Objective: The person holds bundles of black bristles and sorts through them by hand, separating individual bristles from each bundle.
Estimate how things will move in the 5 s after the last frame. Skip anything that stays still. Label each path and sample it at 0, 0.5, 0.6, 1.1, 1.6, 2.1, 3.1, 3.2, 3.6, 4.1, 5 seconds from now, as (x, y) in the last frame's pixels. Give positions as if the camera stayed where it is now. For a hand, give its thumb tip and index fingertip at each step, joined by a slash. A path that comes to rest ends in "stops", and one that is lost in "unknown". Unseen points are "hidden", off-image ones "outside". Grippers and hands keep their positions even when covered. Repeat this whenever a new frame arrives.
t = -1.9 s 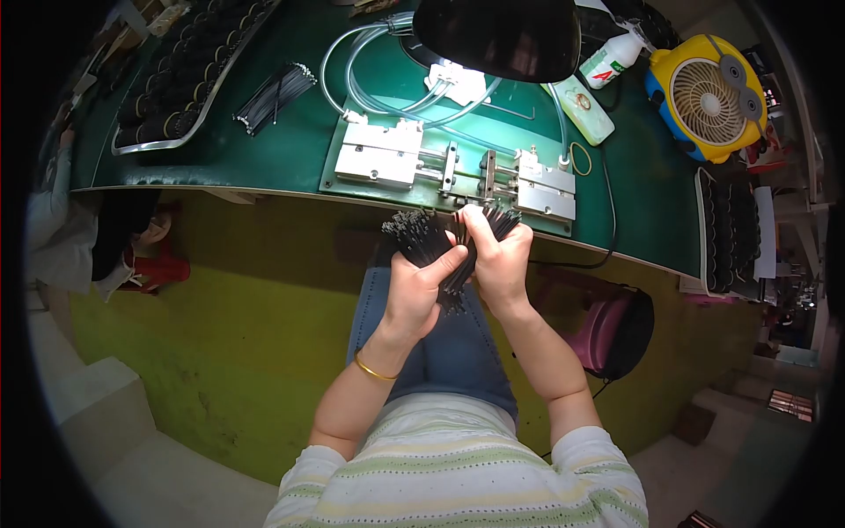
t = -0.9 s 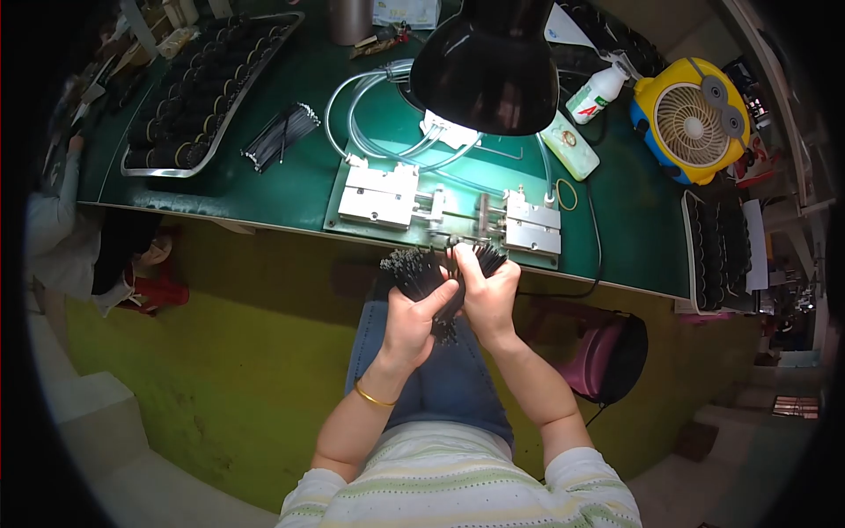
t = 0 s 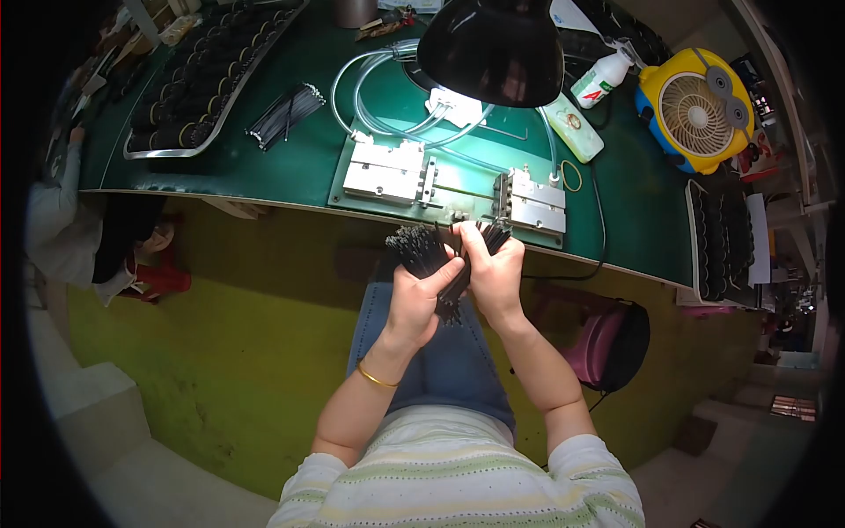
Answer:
thick bundle of black bristles: (422, 255) (425, 252) (425, 252) (423, 255) (423, 256) (421, 261) (419, 257) (418, 258) (420, 257) (424, 254) (445, 436)
smaller bundle of black bristles: (488, 243) (490, 241) (490, 241) (488, 244) (485, 242) (483, 250) (484, 247) (484, 248) (486, 247) (488, 243) (528, 432)
left hand: (459, 261)/(455, 257) (463, 259)/(458, 254) (462, 258)/(457, 253) (461, 259)/(456, 255) (458, 263)/(459, 252) (454, 269)/(454, 257) (454, 261)/(457, 248) (453, 262)/(455, 247) (454, 260)/(456, 247) (459, 258)/(459, 246) (482, 438)/(484, 433)
right hand: (465, 226)/(453, 236) (468, 220)/(456, 232) (466, 222)/(456, 237) (464, 223)/(454, 234) (463, 223)/(459, 244) (461, 232)/(452, 241) (461, 228)/(452, 239) (459, 229)/(450, 240) (466, 226)/(452, 234) (468, 220)/(455, 230) (507, 427)/(503, 430)

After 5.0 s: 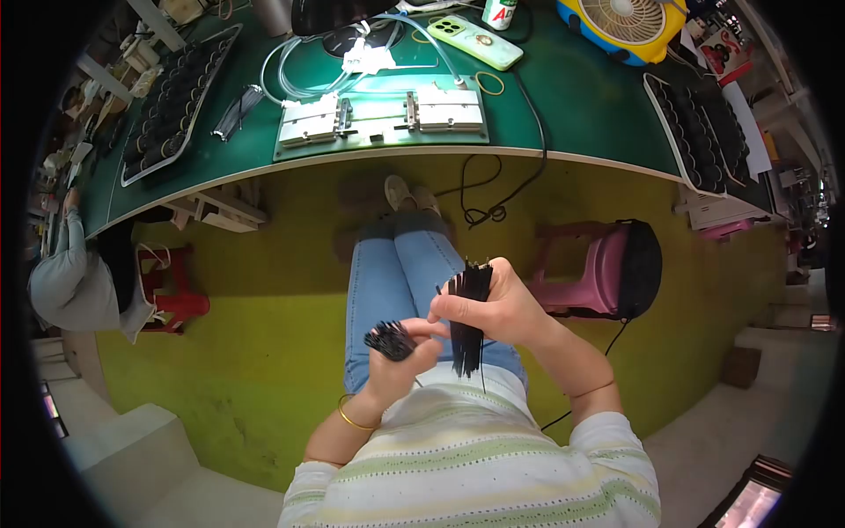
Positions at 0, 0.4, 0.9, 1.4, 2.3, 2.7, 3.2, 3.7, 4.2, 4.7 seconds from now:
thick bundle of black bristles: (392, 342) (411, 358) (383, 359) (408, 319) (366, 299) (375, 308) (383, 328) (375, 319) (359, 313) (365, 300)
smaller bundle of black bristles: (469, 317) (480, 337) (485, 352) (481, 369) (477, 365) (476, 362) (471, 350) stops
left hand: (435, 342)/(437, 337) (466, 349)/(462, 347) (440, 351)/(435, 348) (463, 340)/(463, 322) (420, 307)/(437, 302) (428, 312)/(443, 308) (439, 330)/(441, 316) (422, 318)/(440, 308) (406, 310)/(425, 307) (418, 301)/(430, 293)
right hand: (436, 308)/(440, 318) (453, 334)/(454, 340) (456, 346)/(454, 356) (450, 380)/(453, 380) (451, 373)/(447, 379) (452, 370)/(447, 374) (444, 351)/(437, 352) stops

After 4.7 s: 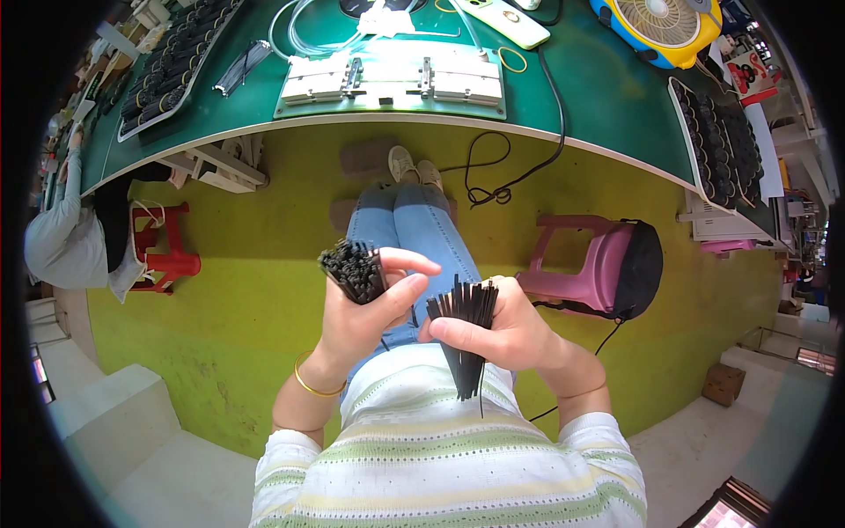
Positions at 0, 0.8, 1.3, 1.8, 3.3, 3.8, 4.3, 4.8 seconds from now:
thick bundle of black bristles: (357, 273) (369, 292) (366, 300) (379, 309) (412, 289) (394, 246) (376, 200) (372, 153)
smaller bundle of black bristles: (465, 335) (479, 333) (486, 339) (485, 339) (590, 84) stops
left hand: (415, 279)/(429, 271) (440, 292)/(434, 286) (436, 304)/(422, 289) (433, 299)/(419, 285) (430, 324)/(437, 322) (423, 341)/(428, 337) (404, 211)/(408, 207) (400, 151)/(401, 142)
right hand: (439, 332)/(429, 335) (451, 303)/(455, 329) (453, 304)/(454, 340) (452, 304)/(456, 336) (386, 297)/(374, 304) (376, 318)/(373, 297) (387, 174)/(388, 186) (393, 118)/(385, 126)

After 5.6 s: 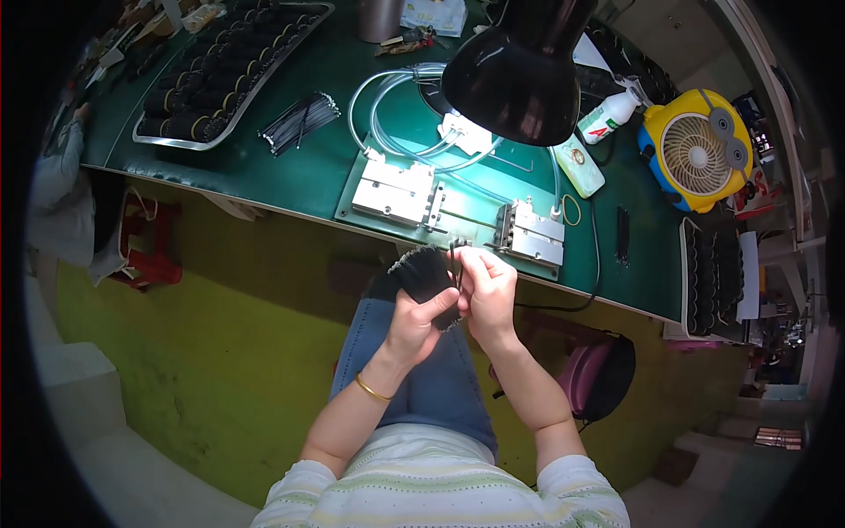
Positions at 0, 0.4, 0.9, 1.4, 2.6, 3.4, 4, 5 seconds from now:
small bunch of a few black bristles: (457, 271) (454, 269) (456, 272) (460, 270) (469, 266) (473, 272) (475, 264) (477, 263)

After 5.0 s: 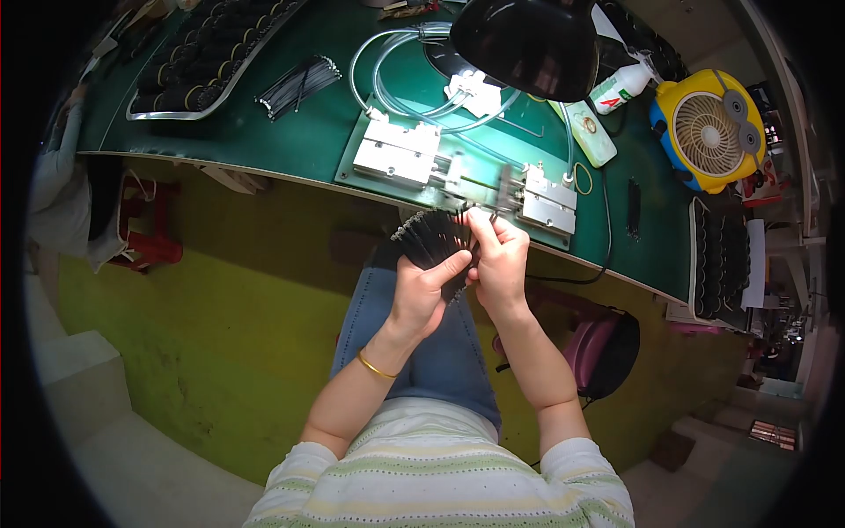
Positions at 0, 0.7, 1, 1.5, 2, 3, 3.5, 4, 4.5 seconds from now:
left hand: (466, 256)/(464, 236) (464, 255)/(461, 239) (469, 252)/(466, 237) (464, 253)/(461, 235) (464, 252)/(461, 234) (468, 255)/(466, 243) (471, 255)/(465, 248) (469, 256)/(460, 252) (471, 254)/(461, 255)

